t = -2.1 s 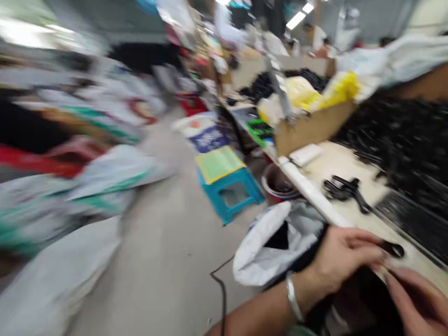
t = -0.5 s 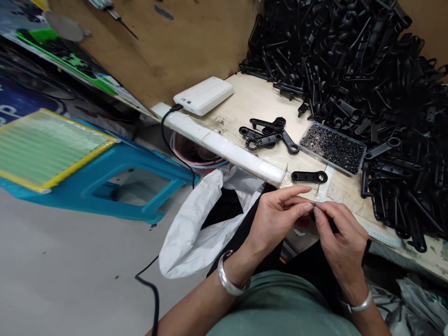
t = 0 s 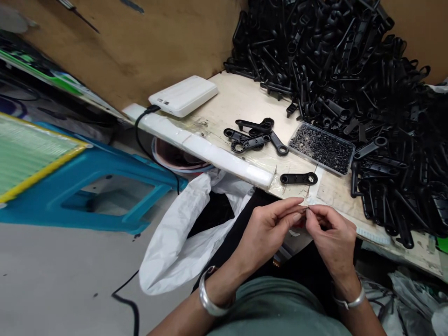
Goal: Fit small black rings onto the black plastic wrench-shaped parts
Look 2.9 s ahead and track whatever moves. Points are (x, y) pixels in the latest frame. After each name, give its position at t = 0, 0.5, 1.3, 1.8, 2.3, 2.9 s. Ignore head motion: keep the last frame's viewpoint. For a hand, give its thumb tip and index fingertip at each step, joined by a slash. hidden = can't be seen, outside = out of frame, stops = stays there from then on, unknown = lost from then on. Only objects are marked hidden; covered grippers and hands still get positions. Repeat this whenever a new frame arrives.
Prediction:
black plastic wrench-shaped part: (298, 178) (310, 183) (319, 194) (321, 194) (323, 193) (321, 196)
small black ring: (307, 208) (333, 203) (336, 206) (335, 206) (336, 206) (335, 201)
left hand: (298, 213)/(304, 201) (301, 185)/(309, 179) (315, 191)/(319, 196) (322, 191)/(324, 199) (325, 191)/(325, 198) (312, 199)/(320, 194)
right hand: (313, 211)/(308, 212) (335, 205)/(332, 208) (339, 207)/(336, 210) (339, 207)/(335, 210) (339, 208)/(336, 211) (339, 203)/(334, 207)

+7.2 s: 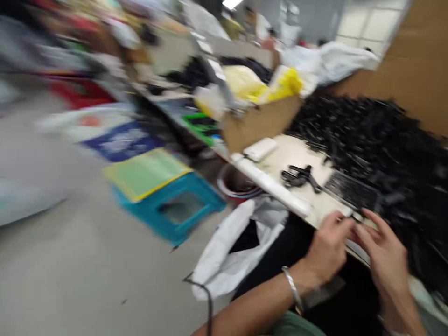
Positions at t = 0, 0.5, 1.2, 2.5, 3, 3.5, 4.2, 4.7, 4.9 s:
black plastic wrench-shaped part: (350, 218) (350, 230) (348, 237) hidden hidden hidden hidden hidden hidden
black plastic wrench-shaped part: (314, 184) (314, 184) (314, 184) (314, 184) (315, 182) (316, 181) (338, 218) (342, 226) (344, 226)
left hand: (349, 237)/(361, 229) (355, 239)/(352, 223) (353, 246)/(354, 229) (300, 188)/(301, 186) (320, 189)/(322, 191) (310, 169)/(315, 166) (333, 198)/(337, 199) (345, 209)/(344, 207) (346, 225)/(349, 221)

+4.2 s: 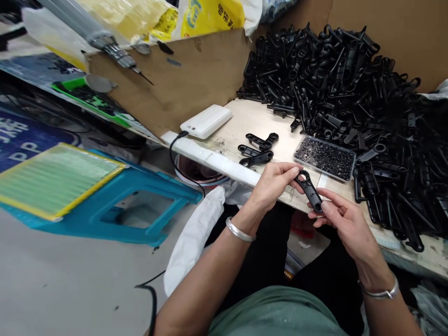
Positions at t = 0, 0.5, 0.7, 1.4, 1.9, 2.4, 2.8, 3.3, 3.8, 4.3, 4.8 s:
black plastic wrench-shaped part: (309, 190) (314, 198) (317, 197) (323, 214) (325, 213) (325, 204) (321, 192) stops
small black ring: hidden hidden hidden hidden hidden hidden hidden hidden hidden (339, 166) (340, 175)
left hand: (301, 170)/(305, 170) (314, 181)/(314, 177) (316, 198)/(321, 192) (320, 210)/(331, 222) (318, 209)/(328, 219) (322, 207)/(327, 205) (315, 198)/(314, 196) (303, 151)/(305, 158) (307, 156)/(311, 164) (310, 154)/(315, 162) (332, 168)/(326, 163)
right hand: (321, 202)/(315, 189) (308, 211)/(324, 185) (305, 214)/(328, 187) (330, 211)/(321, 203) (332, 204)/(323, 201) (338, 200)/(332, 196) (343, 177)/(338, 176) (334, 168)/(332, 171) (342, 165)/(336, 166) (339, 167)/(339, 168) (339, 178)/(342, 173)

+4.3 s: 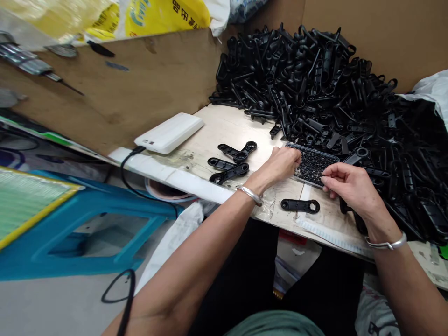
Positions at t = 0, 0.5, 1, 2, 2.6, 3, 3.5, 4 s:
black plastic wrench-shaped part: (300, 205) (300, 205) (300, 205) (300, 205) (300, 205) (300, 205) (300, 205) (308, 216)
small black ring: (322, 176) (321, 190) (318, 216) (317, 223) (319, 227) (319, 228) (320, 236) (325, 216)
left hand: (292, 163)/(297, 171) (311, 184)/(305, 178) (323, 222)/(311, 211) (320, 228)/(311, 222) (320, 232)/(313, 228) (319, 234)/(312, 231) (309, 240)/(313, 240) (298, 219)/(306, 217)
right hand: (322, 178)/(321, 178) (320, 194)/(324, 187) (318, 222)/(324, 216) (318, 230)/(323, 222) (321, 229)/(319, 223) (321, 230)/(318, 228) (322, 236)/(320, 239) (328, 218)/(323, 220)

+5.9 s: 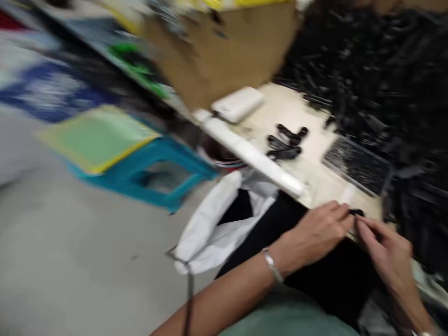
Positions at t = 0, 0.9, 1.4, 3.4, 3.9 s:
black plastic wrench-shaped part: (284, 153) (284, 153) (284, 153) (291, 152) (321, 155)
left hand: (354, 232)/(354, 227) (352, 219)/(368, 208) (350, 220)/(359, 226) (294, 154)/(293, 152) (320, 153)/(318, 153)
right hand: (357, 218)/(356, 219) (370, 226)/(358, 224) (373, 222)/(367, 221) unknown

